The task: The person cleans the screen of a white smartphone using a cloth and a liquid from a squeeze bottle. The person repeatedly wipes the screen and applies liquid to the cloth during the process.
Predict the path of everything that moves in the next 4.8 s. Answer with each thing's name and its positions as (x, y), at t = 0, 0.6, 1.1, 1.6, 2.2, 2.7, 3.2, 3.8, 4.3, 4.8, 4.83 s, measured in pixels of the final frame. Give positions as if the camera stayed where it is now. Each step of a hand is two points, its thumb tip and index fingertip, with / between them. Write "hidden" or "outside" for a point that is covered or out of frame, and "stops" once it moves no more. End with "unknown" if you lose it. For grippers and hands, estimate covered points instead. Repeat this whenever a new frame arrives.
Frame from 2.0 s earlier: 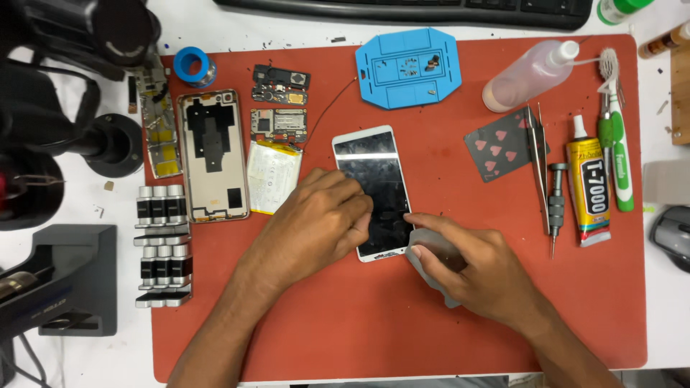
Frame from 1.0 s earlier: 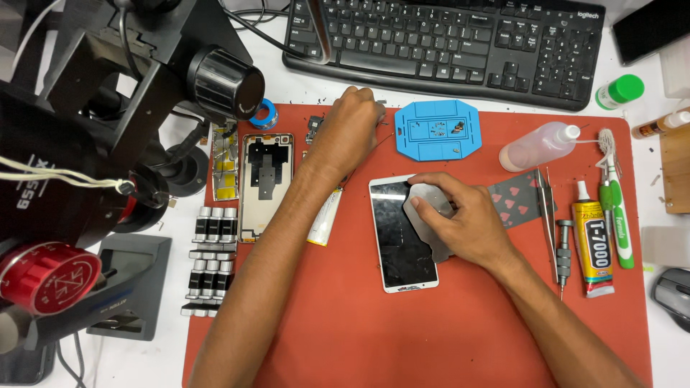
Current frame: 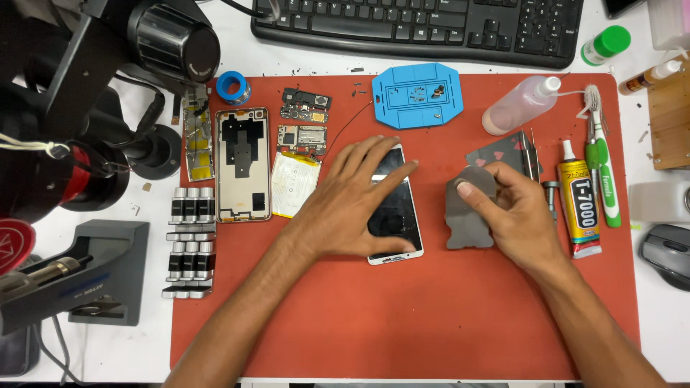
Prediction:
white smartphone: (388, 203) (386, 204) (389, 201) (389, 199) (388, 200) (386, 201) (385, 200) (390, 213) (395, 218) stops
flat gray metal pry tool: (470, 208) (469, 212) (457, 240) (453, 250) (453, 253) (446, 253) (444, 253) (439, 244) (440, 236) (437, 211) (436, 208)
left hand: (415, 256)/(415, 167) (390, 270)/(418, 179) (406, 261)/(421, 175) (415, 266)/(421, 172) (414, 265)/(420, 171) (412, 263)/(413, 178) (416, 262)/(412, 178) (413, 277)/(419, 180) stops
right hand: (465, 186)/(470, 187) (459, 191)/(458, 189) (437, 223)/(437, 235) (434, 233)/(435, 251) (435, 237)/(435, 253) (429, 239)/(445, 260) (429, 239)/(435, 256) (427, 227)/(426, 238) (430, 217)/(437, 237) (425, 193)/(433, 206) (425, 189)/(433, 202)

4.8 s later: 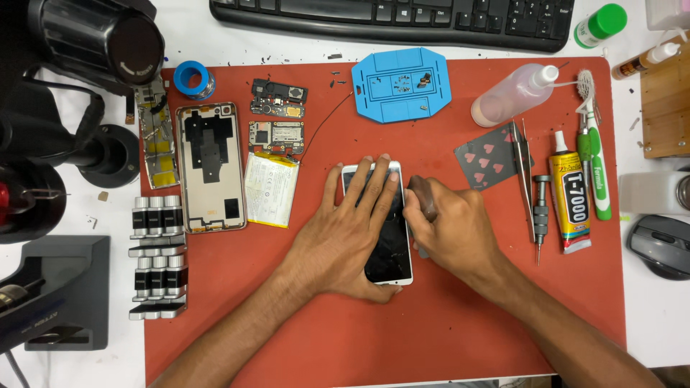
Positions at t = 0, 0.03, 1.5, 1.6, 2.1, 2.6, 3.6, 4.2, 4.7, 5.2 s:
flat gray metal pry tool: (424, 212) (423, 209) (421, 183) (421, 183) (421, 184) (426, 241) (416, 185) (431, 283) (414, 181) (428, 281)
right hand: (411, 193)/(420, 206) (411, 189)/(420, 202) (403, 157)/(419, 182) (403, 157)/(410, 177) (406, 163)/(425, 183) (409, 225)/(428, 246) (401, 164)/(419, 185) (412, 273)/(433, 295) (400, 163)/(419, 181) (413, 274)/(432, 287)

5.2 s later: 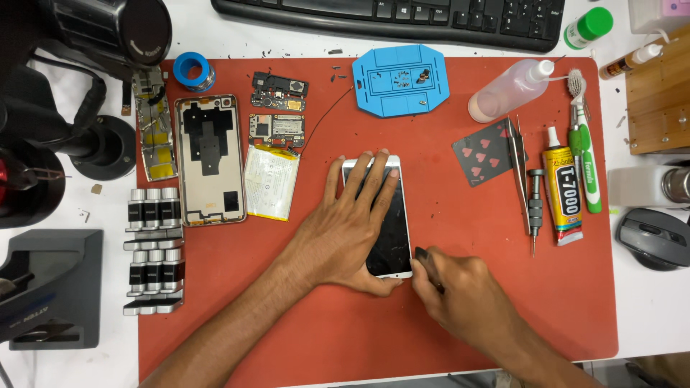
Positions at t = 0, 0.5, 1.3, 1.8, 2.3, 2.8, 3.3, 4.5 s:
white smartphone: (377, 218) (382, 221) (373, 219) (367, 227) (367, 209) (343, 188) (363, 207) (371, 221)
flat gray metal pry tool: (429, 273) (464, 227) (465, 224) (471, 224) (476, 222) (464, 234) (444, 248) (447, 220)
left hand: (402, 282)/(395, 172) (396, 227)/(396, 177) (336, 244)/(406, 208) (384, 265)/(372, 197) (401, 218)/(340, 194) (354, 178)/(320, 138) (388, 204)/(339, 149) (413, 213)/(355, 169)
right hand: (414, 267)/(433, 279) (449, 202)/(447, 219) (448, 201)/(445, 210) (454, 198)/(453, 211) (462, 194)/(461, 208) (442, 208)/(435, 220) (430, 226)/(417, 238) (446, 191)/(417, 184)

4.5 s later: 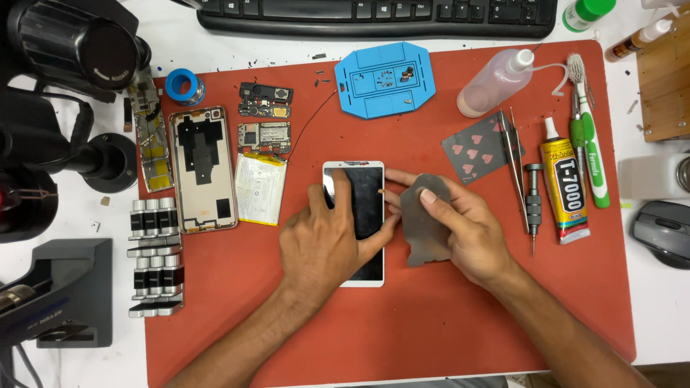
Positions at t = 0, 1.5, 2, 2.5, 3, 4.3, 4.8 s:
white smartphone: (354, 223) (355, 232) (361, 232) (366, 234) (366, 234) (349, 226) (362, 225)
flat gray metal pry tool: (428, 220) (450, 196) (420, 217) (463, 195) (453, 200) (426, 211) (424, 200)
left hand: (397, 213)/(336, 171) (389, 216)/(340, 179) (395, 221)/(345, 178) (402, 222)/(351, 184) (404, 222)/(349, 186) (361, 215)/(347, 171) (386, 232)/(348, 168)
right hand: (424, 191)/(398, 184) (441, 173)/(424, 183) (418, 194)/(398, 195) (464, 172)/(448, 171) (454, 180)/(435, 172) (416, 201)/(421, 176) (406, 228)/(384, 205)

